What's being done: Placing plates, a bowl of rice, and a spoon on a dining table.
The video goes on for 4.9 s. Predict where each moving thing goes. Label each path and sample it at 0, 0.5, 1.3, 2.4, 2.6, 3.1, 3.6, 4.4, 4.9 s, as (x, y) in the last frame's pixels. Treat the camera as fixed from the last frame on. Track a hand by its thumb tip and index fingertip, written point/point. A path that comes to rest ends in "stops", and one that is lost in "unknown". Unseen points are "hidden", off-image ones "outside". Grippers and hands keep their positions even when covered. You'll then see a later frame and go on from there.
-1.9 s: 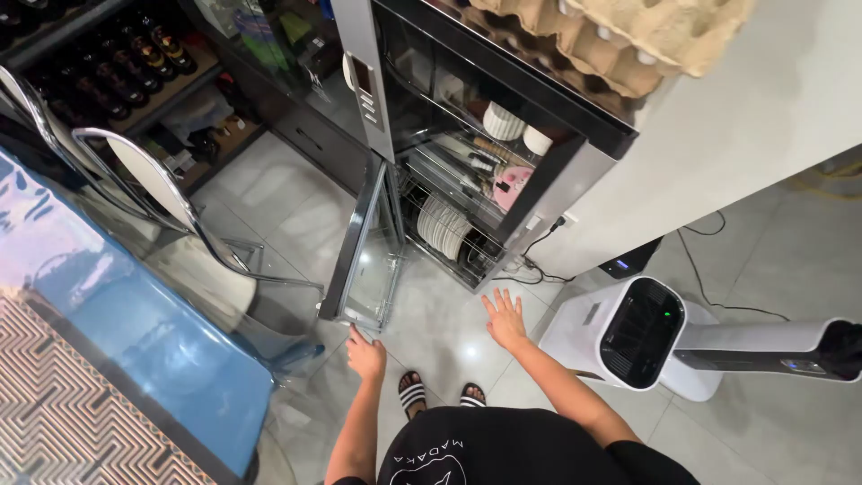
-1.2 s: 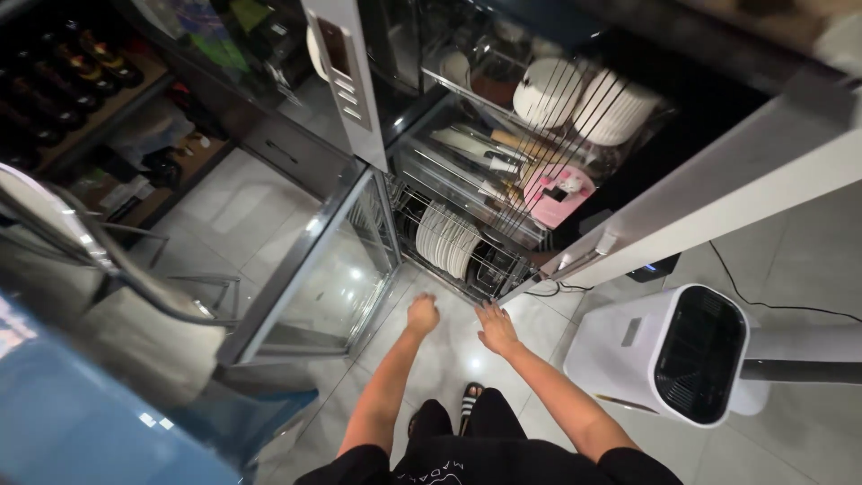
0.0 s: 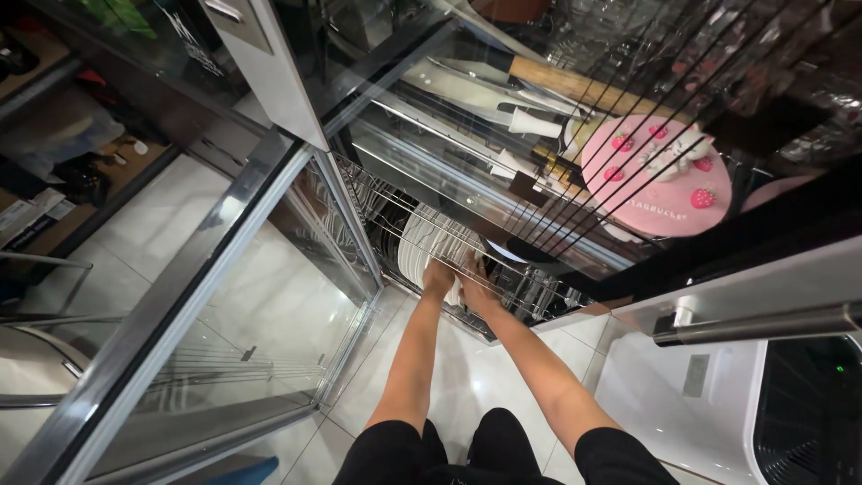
white wide-rimmed dinner plate: (454, 260) (453, 264) (459, 264) (397, 299) (400, 325) outside outside hidden hidden
left hand: (448, 268)/(448, 264) (450, 266)/(445, 257) (457, 270)/(454, 269) (373, 311)/(370, 307) (375, 349)/(373, 342) outside unknown
right hand: (462, 293)/(448, 261) (459, 296)/(447, 260) (473, 277)/(458, 258) (457, 306)/(437, 275) (437, 326)/(433, 343) (500, 434)/(454, 431) outside unknown

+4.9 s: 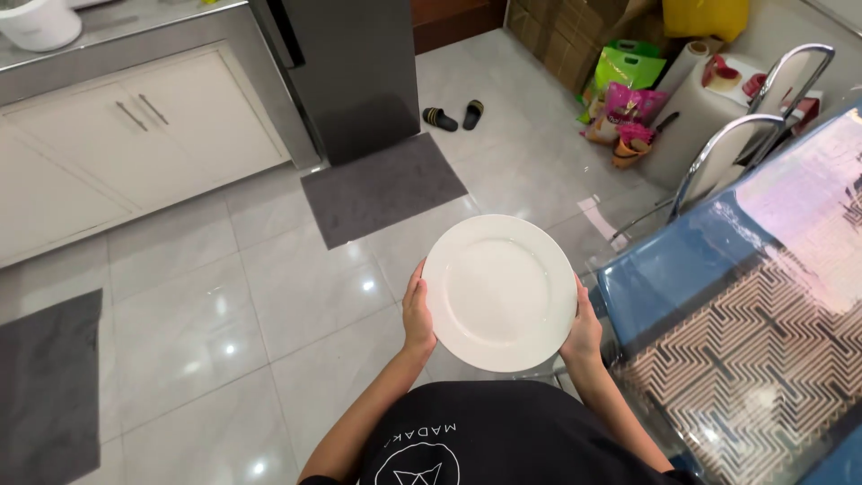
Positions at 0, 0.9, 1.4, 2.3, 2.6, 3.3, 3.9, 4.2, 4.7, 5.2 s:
white wide-rimmed dinner plate: (498, 292) (594, 163) (725, 146) (844, 131) (851, 157) (819, 204) (845, 182) outside stops
left hand: (419, 279)/(428, 258) (556, 113)/(571, 111) (705, 94)/(723, 99) outside outside outside outside (861, 167)/outside (718, 182)/(744, 193) (600, 196)/(610, 213)
right hand: (583, 288)/(563, 269) (655, 196)/(649, 185) (782, 188)/(784, 178) (856, 170)/outside outside (810, 241)/(808, 241) (807, 240)/(800, 256) (780, 231)/(775, 248) (647, 189)/(645, 211) (523, 174)/(518, 196)

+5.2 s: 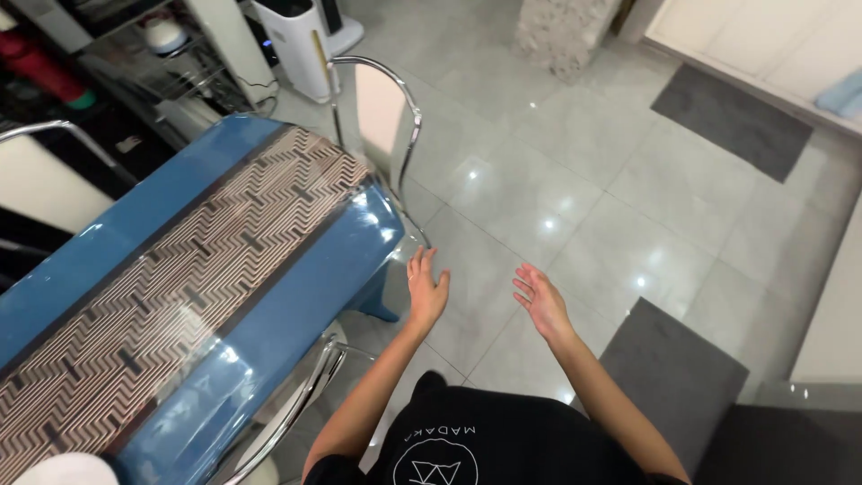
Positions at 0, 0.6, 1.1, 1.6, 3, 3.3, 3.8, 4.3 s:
left hand: (447, 271)/(433, 248) (494, 186)/(483, 169) (486, 113)/(474, 104) (445, 70)/(435, 68) (271, 87)/(268, 96) (256, 94)/(260, 101) (243, 125)/(243, 129) (229, 129)/(223, 131)
right hand: (534, 274)/(523, 265) (542, 182)/(530, 184) (543, 101)/(531, 108) (482, 49)/(472, 59) (276, 60)/(275, 69) (268, 94)/(268, 100) (258, 117)/(243, 117) (231, 114)/(213, 116)

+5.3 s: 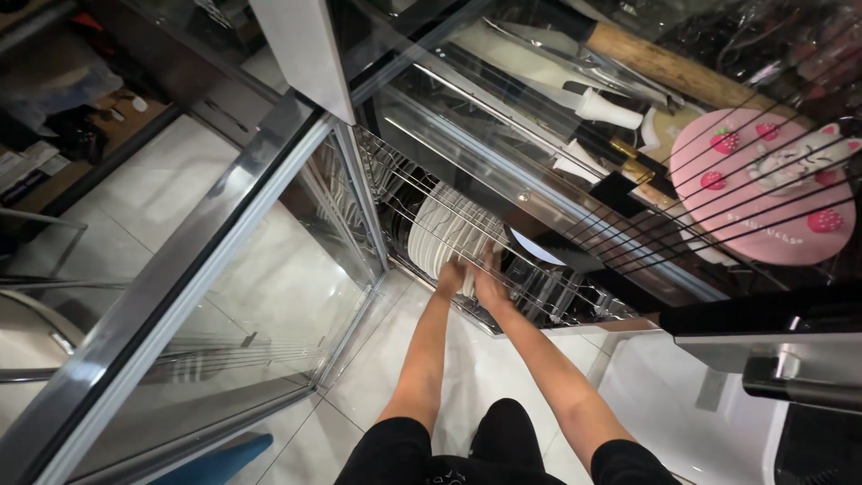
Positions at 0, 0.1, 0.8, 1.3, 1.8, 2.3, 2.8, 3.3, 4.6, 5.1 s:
white round dinner plate: (471, 256) (470, 260) (413, 309) (406, 384) outside hidden hidden hidden hidden hidden
left hand: (465, 262)/(463, 256) (465, 265)/(461, 260) (392, 318)/(391, 319) (360, 438)/(366, 423) outside unknown
right hand: (473, 273)/(462, 258) (469, 271)/(474, 249) (475, 286)/(461, 252) (469, 312)/(441, 350) (472, 422)/(396, 361) unknown

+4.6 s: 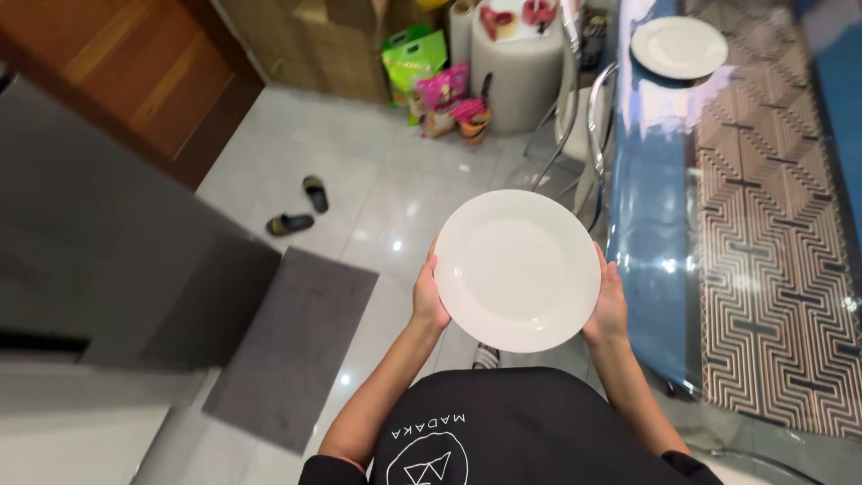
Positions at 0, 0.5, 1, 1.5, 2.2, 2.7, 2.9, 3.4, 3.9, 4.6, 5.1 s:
white round dinner plate: (517, 271) (583, 178) (630, 145) (680, 158) (693, 178) (678, 197) (679, 198) (671, 198) (672, 196) (707, 156) (707, 156)
left hand: (433, 255)/(448, 230) (518, 129)/(537, 116) (602, 70)/(629, 70) (679, 81)/(706, 91) (719, 111)/(737, 125) (701, 139)/(713, 154) (703, 139)/(713, 154) (693, 140)/(704, 151) (692, 142)/(702, 144) (658, 222)/(694, 225) (558, 348)/(584, 368)
right hand: (612, 260)/(587, 239) (681, 186)/(665, 168) (699, 179)/(705, 164) (734, 195)/(746, 184) (720, 216)/(733, 214) (709, 227)/(711, 231) (707, 230)/(709, 235) (694, 239)/(695, 239) (690, 251)/(687, 254) (531, 331)/(540, 341) (411, 414)/(422, 426)

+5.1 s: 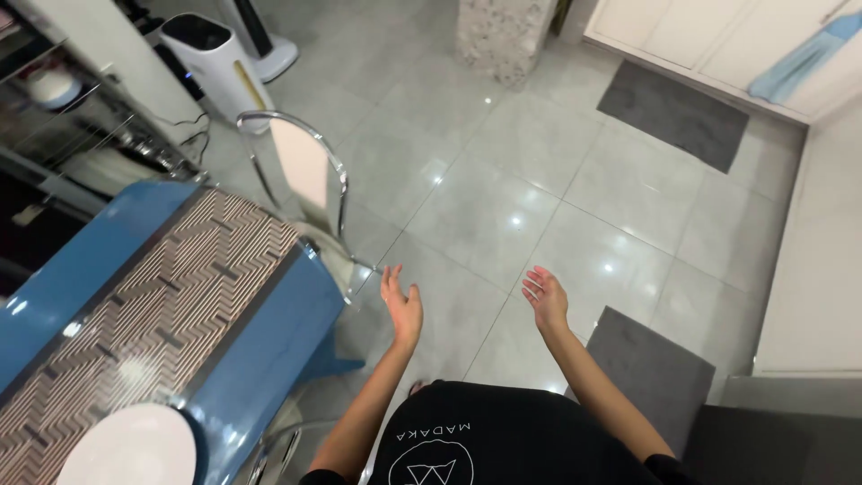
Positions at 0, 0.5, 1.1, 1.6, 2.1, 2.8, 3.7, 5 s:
left hand: (413, 287)/(400, 265) (423, 175)/(420, 161) (385, 94)/(381, 84) (333, 65)/(324, 58) (248, 92)/(243, 95) (196, 132)/(201, 139) (165, 173)/(164, 177) (146, 173)/(144, 174)
right hand: (547, 273)/(536, 267) (543, 187)/(537, 183) (481, 89)/(475, 88) (395, 30)/(388, 33) (284, 50)/(278, 56) (216, 114)/(214, 120) (178, 159)/(157, 160) (154, 163)/(133, 167)

